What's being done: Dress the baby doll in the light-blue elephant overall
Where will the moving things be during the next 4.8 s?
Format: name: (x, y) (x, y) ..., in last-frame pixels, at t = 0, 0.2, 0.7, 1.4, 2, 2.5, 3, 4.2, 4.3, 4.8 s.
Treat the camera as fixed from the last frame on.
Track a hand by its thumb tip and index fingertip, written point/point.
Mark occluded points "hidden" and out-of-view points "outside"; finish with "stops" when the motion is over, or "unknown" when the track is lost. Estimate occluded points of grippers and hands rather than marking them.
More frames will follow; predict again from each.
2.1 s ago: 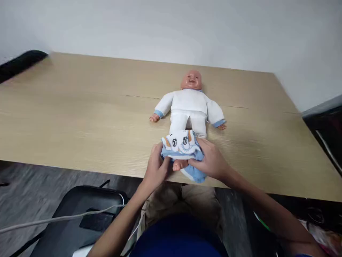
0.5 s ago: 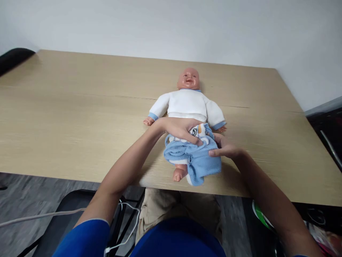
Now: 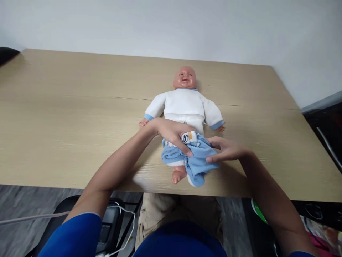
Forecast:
light-blue elephant overall: (192, 156) (193, 158) (196, 152) (198, 146) (198, 145) (197, 145) (196, 144) (198, 141) (199, 143) (207, 158)
left hand: (193, 165)/(196, 156) (198, 166)/(197, 161) (196, 159)/(194, 154) (199, 151)/(204, 146) (200, 148)/(201, 145) (195, 151)/(199, 145) (193, 147)/(202, 140) (200, 142)/(199, 138) (200, 145)/(201, 140) (200, 158)/(204, 148)
right hand: (206, 165)/(199, 157) (211, 169)/(213, 165) (213, 159)/(201, 152) (211, 141)/(207, 143) (209, 155)/(203, 148) (206, 138)/(199, 137) (213, 136)/(212, 140) (207, 133)/(207, 132) (207, 137)/(207, 135) (209, 162)/(214, 153)

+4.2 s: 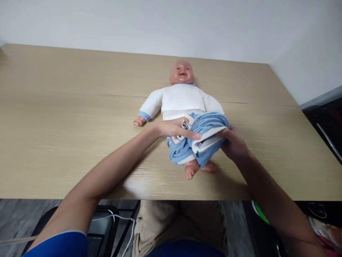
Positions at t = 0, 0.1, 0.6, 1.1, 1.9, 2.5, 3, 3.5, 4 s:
light-blue elephant overall: (199, 140) (200, 142) (209, 159) (214, 166) (215, 167) (216, 171) (214, 171) (212, 173) (211, 176)
baby doll in white top: (183, 110) (183, 110) (183, 110) (183, 110) (185, 114) (185, 114) (186, 114) (188, 115) (188, 115)
left hand: (202, 140)/(200, 137) (202, 144)/(202, 138) (202, 159)/(206, 147) (205, 164)/(206, 154) (205, 162)/(207, 152) (206, 164)/(205, 148) (203, 161)/(209, 147) (203, 163)/(210, 146) (202, 165)/(212, 145)
right hand: (209, 131)/(209, 130) (209, 135)/(209, 133) (212, 163)/(216, 153) (212, 171)/(218, 166) (215, 171)/(214, 166) (212, 172)/(213, 167) (208, 175)/(210, 168) (212, 176)/(208, 171) (213, 182)/(207, 177)

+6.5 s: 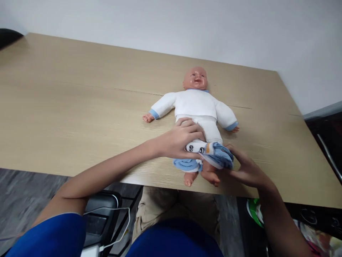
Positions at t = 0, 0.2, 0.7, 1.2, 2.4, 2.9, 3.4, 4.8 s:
light-blue elephant overall: (208, 155) (202, 155) (193, 144) (193, 142) (194, 134) (191, 128) stops
left hand: (204, 160)/(201, 144) (188, 156)/(187, 138) (183, 124)/(180, 126) (183, 135)/(180, 131) (178, 117)/(174, 119) (183, 103)/(180, 106) (183, 105)/(176, 112) (185, 104)/(179, 109)
right hand: (217, 166)/(218, 157) (220, 163)/(220, 152) (209, 147)/(213, 144) (211, 138)/(213, 133) (213, 130)/(215, 128) (208, 120)/(211, 116) (211, 117)/(213, 115) (206, 107)/(207, 108)

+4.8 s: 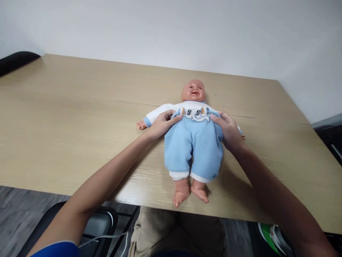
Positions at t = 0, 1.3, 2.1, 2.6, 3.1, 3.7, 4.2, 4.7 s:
light-blue elephant overall: (193, 141) (191, 140) (189, 143) (188, 143) (190, 144) (187, 144) stops
baby doll in white top: (194, 128) (192, 127) (191, 130) (190, 131) (191, 132) stops
left hand: (184, 117)/(179, 120) (175, 122)/(172, 126) (173, 115)/(166, 123) (168, 113)/(167, 118) (168, 113)/(167, 117) (165, 116)/(164, 113) (164, 114)/(164, 114) (159, 120)/(160, 116)
right hand: (206, 118)/(208, 119) (211, 127)/(212, 130) (213, 122)/(210, 121) (213, 124)/(218, 131) (211, 111)/(215, 111) (167, 111)/(159, 113) (167, 107)/(162, 102) (167, 107)/(167, 101)

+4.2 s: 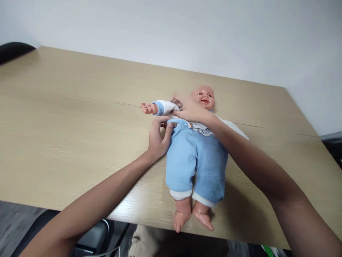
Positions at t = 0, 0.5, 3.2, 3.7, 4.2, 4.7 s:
light-blue elephant overall: (197, 156) (196, 156) (191, 151) (195, 155) stops
left hand: (172, 123)/(171, 121) (167, 130)/(167, 124) unknown
right hand: (173, 112)/(168, 106) (174, 113)/(175, 107) (195, 106)/(203, 112) (229, 133)/(231, 133) (239, 147)/(249, 134) (222, 127)/(228, 116)

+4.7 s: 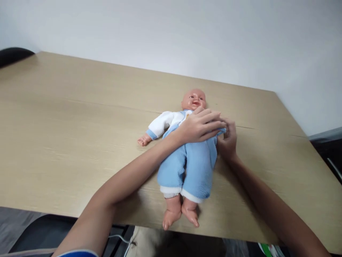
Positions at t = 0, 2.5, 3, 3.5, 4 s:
left hand: (220, 129)/(221, 127) (202, 115)/(206, 112) (200, 117)/(205, 112) (202, 118)/(207, 116) (205, 119)/(209, 115)

